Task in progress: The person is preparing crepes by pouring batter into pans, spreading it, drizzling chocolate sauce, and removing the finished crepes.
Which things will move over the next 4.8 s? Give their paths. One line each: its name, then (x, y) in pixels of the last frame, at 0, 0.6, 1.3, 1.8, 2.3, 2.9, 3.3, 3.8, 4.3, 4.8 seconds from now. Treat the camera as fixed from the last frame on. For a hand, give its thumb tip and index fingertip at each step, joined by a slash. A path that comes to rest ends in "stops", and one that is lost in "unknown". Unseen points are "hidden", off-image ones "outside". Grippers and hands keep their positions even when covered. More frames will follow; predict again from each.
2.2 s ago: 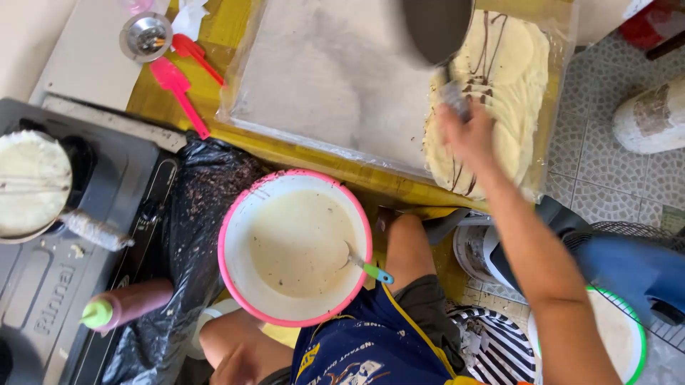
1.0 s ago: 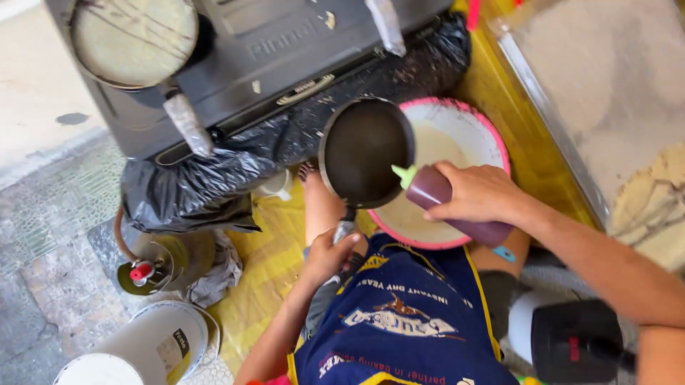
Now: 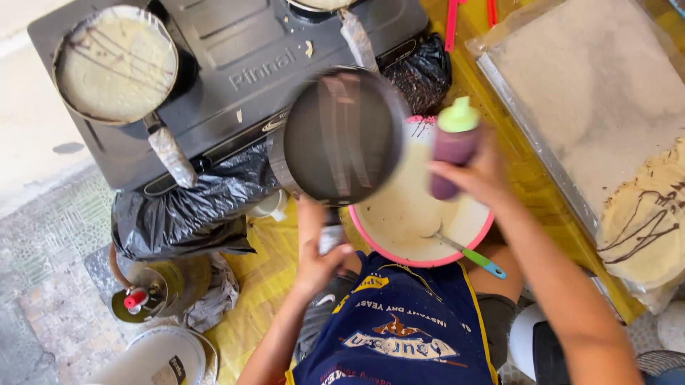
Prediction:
black frying pan with wrapped handle: (340, 137) (318, 159) (411, 171) (405, 151) (417, 149) (455, 194) (465, 191) (417, 182) (417, 187) (419, 180)
chocolate sauce squeeze bottle with green cap: (454, 150) (379, 136) (310, 123) stops
metal ladle with green handle: (460, 248) (476, 241) (500, 231) (480, 184) (490, 183) (500, 201) (514, 209) (492, 222) (451, 240) (464, 250)
left hand: (350, 246)/(343, 246) (325, 263)/(320, 266) (368, 220)/(345, 220) (381, 203)/(371, 220) (396, 228)/(398, 239) (421, 242)/(408, 252) (421, 254)/(410, 262) (375, 230)/(355, 225) (366, 224)/(355, 225) (365, 229)/(353, 225)
right hand: (431, 167)/(467, 120) (408, 208)/(413, 190) (548, 267)/(545, 255) (532, 238)/(529, 213) (542, 240)/(542, 214) (526, 251)/(536, 230) (544, 264)/(557, 245) (512, 260)/(517, 244) (473, 263)/(469, 254) (488, 193)/(487, 179)

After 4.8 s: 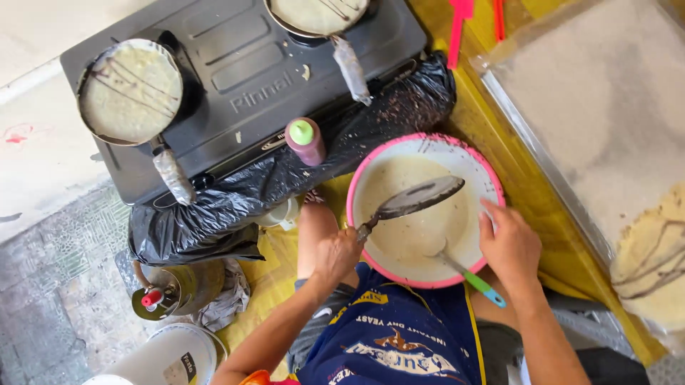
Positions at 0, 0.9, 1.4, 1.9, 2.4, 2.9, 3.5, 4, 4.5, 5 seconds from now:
black frying pan with wrapped handle: (420, 198) outside (318, 14) stops
black frying pan with wrapped handle: (318, 13) (576, 2) outside outside outside (165, 155) (380, 204) (441, 231) (264, 149) (319, 172)
chocolate sauce squeeze bottle with green cap: (306, 142) (306, 142) (306, 142) (306, 142) (306, 142) (306, 142) (450, 263) (519, 280) (390, 150) (352, 144)
metal ladle with green handle: (462, 271) (462, 271) (462, 271) (462, 271) (462, 271) (462, 271) (462, 271) (462, 271) (462, 271) (475, 261)
thin crepe with chocolate stripes: (318, 12) (571, 5) outside outside outside stops
thin crepe with chocolate stripes: hidden outside (320, 8) stops
left hand: (363, 245)/(351, 240) (348, 52)/(356, 72) (342, 63)/(367, 83) (392, 198)/(412, 225) (502, 246)/(497, 226) (252, 265)/(248, 268) (357, 279)/(343, 296) (403, 293)/(385, 307) (298, 264)/(295, 271) (314, 278)/(308, 287)
right hand: (484, 217)/(484, 202) (589, 145)/(555, 126) outside outside (681, 215)/(642, 235) (311, 175)/(346, 125) (417, 275)/(434, 232) (488, 284)/(516, 260) (366, 165)/(381, 143) (411, 239)/(404, 229)

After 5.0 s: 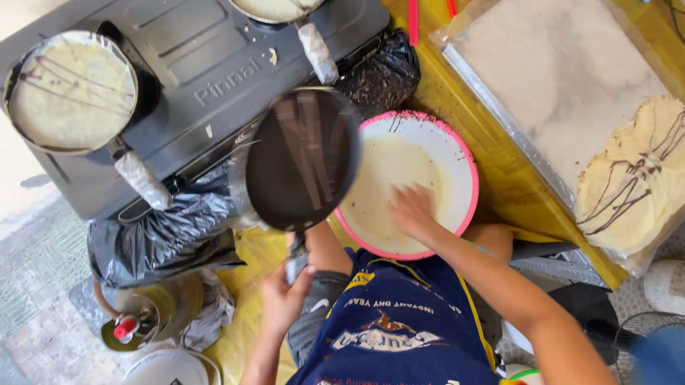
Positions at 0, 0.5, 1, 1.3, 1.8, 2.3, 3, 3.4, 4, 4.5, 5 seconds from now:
black frying pan with wrapped handle: (300, 158) (391, 167) (396, 166) (383, 148) (405, 139) (440, 191) (457, 180) (418, 172) (417, 188) (402, 175) (391, 139)
black frying pan with wrapped handle: (73, 92) (73, 92) (73, 92) (73, 92) (73, 92) (73, 92) (73, 92) (73, 92) (73, 92) (73, 92) (59, 84)
chocolate sauce squeeze bottle with green cap: (329, 127) (293, 127) stops
metal ladle with green handle: (461, 226) (468, 214) (465, 204) (468, 171) (481, 182) (487, 191) (531, 193) (477, 223) (441, 233) (454, 240) (467, 247)
thin crepe with chocolate stripes: (74, 92) (74, 92) (74, 92) (74, 92) (74, 92) (74, 92) (74, 92) (74, 92) (74, 92) (74, 92) (54, 84)
left hand: (310, 268)/(305, 278) (358, 233)/(334, 240) (364, 220)/(356, 235) (362, 206)/(355, 225) (393, 229)/(393, 242) (410, 225)/(398, 243) (407, 242)/(398, 257) (370, 226)/(347, 227) (362, 237)/(348, 238) (362, 237)/(351, 239) (322, 206)/(319, 215)
right hand: (395, 217)/(386, 209) (507, 229)/(504, 227) (505, 237)/(509, 220) (514, 213)/(511, 193) (543, 225)/(531, 209) (521, 237)/(529, 214) (555, 244)/(571, 227) (505, 252)/(503, 237) (466, 249)/(458, 243) (347, 228)/(340, 216) (83, 156)/(78, 170)

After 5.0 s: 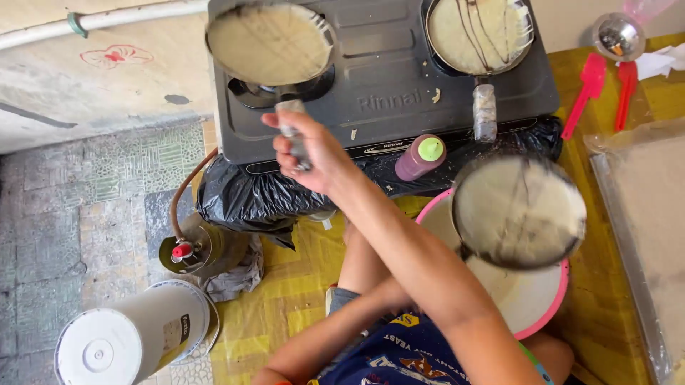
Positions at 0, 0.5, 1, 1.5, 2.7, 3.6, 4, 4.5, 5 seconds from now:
black frying pan with wrapped handle: (518, 212) (276, 61) (270, 57) stops
black frying pan with wrapped handle: (270, 45) (591, 150) outside outside (266, 161) (520, 289) (511, 257) (249, 154) (461, 237)
chocolate sauce squeeze bottle with green cap: (421, 157) (421, 157) (421, 157) (421, 157) (420, 153) (565, 384) (591, 332) (406, 152) (407, 156)
metal ladle with green handle: (532, 360) (532, 360) (532, 360) (532, 360) (532, 360) (532, 360) (532, 360) (532, 360) (506, 324)
thin crepe with chocolate stripes: (270, 44) (583, 147) outside hidden hidden outside stops
left hand: (422, 238)/(411, 243) (291, 133)/(298, 150) (257, 147)/(282, 148) (340, 203)/(350, 229) (310, 275)/(307, 280) (462, 337)/(445, 342) (450, 315)/(430, 322) (305, 275)/(301, 284) (411, 297)/(384, 296)
right hand: (280, 110)/(264, 117) (623, 325)/(582, 274) outside outside (394, 171)/(442, 135) (522, 370)/(552, 343) (568, 309)/(600, 305) (385, 167)/(425, 137) (534, 352)/(528, 366)

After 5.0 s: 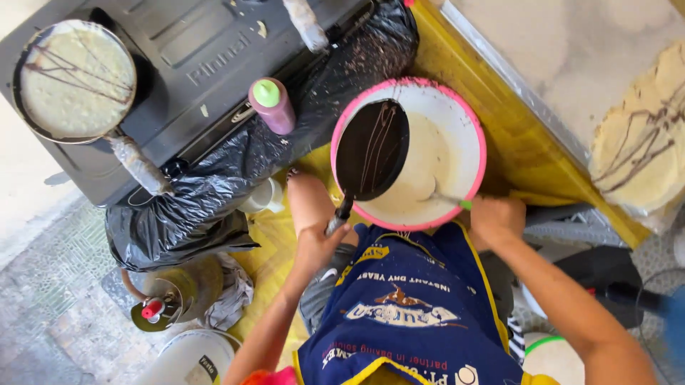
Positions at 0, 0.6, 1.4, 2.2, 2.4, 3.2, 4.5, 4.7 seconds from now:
black frying pan with wrapped handle: (371, 150) (394, 139) (375, 118) (439, 153) (449, 146) (408, 137) (389, 61) outside
metal ladle with green handle: (449, 199) (480, 179) (461, 119) (477, 148) (510, 143) (468, 187) (465, 204) (465, 204)
left hand: (350, 227)/(332, 239) (358, 196)/(344, 204) (362, 198)/(369, 211) (405, 202)/(392, 214) (402, 210)/(390, 219) (359, 199)/(341, 198) (362, 142)/(362, 160) (325, 46)/(331, 72)
right hand: (481, 208)/(483, 222) (534, 207)/(532, 187) (517, 164)/(509, 140) (516, 195)/(524, 173) (540, 196)/(553, 174) (494, 215)/(493, 199) outside outside

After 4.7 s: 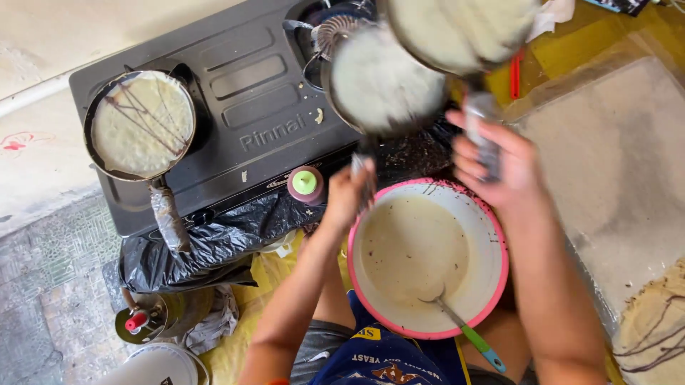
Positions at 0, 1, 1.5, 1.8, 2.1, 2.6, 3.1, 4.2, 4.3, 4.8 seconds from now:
black frying pan with wrapped handle: (460, 24) outside outside outside (317, 169) (234, 224) (438, 296) (196, 196) (255, 194) (420, 248)
black frying pan with wrapped handle: (385, 81) (348, 56) (348, 56) (348, 56) (348, 56) (348, 56) (348, 56) (348, 56) hidden hidden
chocolate sauce squeeze bottle with green cap: (306, 185) (306, 185) (306, 185) (306, 185) (319, 192) (345, 205) (502, 340) (319, 186) stops
metal ladle with green handle: (462, 326) (462, 326) (462, 326) (462, 326) (462, 326) (462, 326) (462, 326) hidden hidden (478, 307)
thin crepe with chocolate stripes: (460, 22) hidden hidden outside stops
left hand: (371, 162)/(370, 184) (392, 259)/(419, 300) (427, 290)/(435, 315) (504, 335)/(495, 286) (340, 306)/(329, 288) (262, 320)/(258, 331) (396, 349)/(386, 350) (254, 301)/(235, 306) (283, 297)/(262, 301) (374, 298)/(355, 292)
right hand: (480, 129)/(452, 117) outside outside (623, 307)/(574, 306) (366, 259)/(348, 284) (326, 212)/(359, 182) (466, 345)/(495, 313) (317, 224)/(349, 177) (373, 243)/(391, 222) (508, 331)/(508, 325)

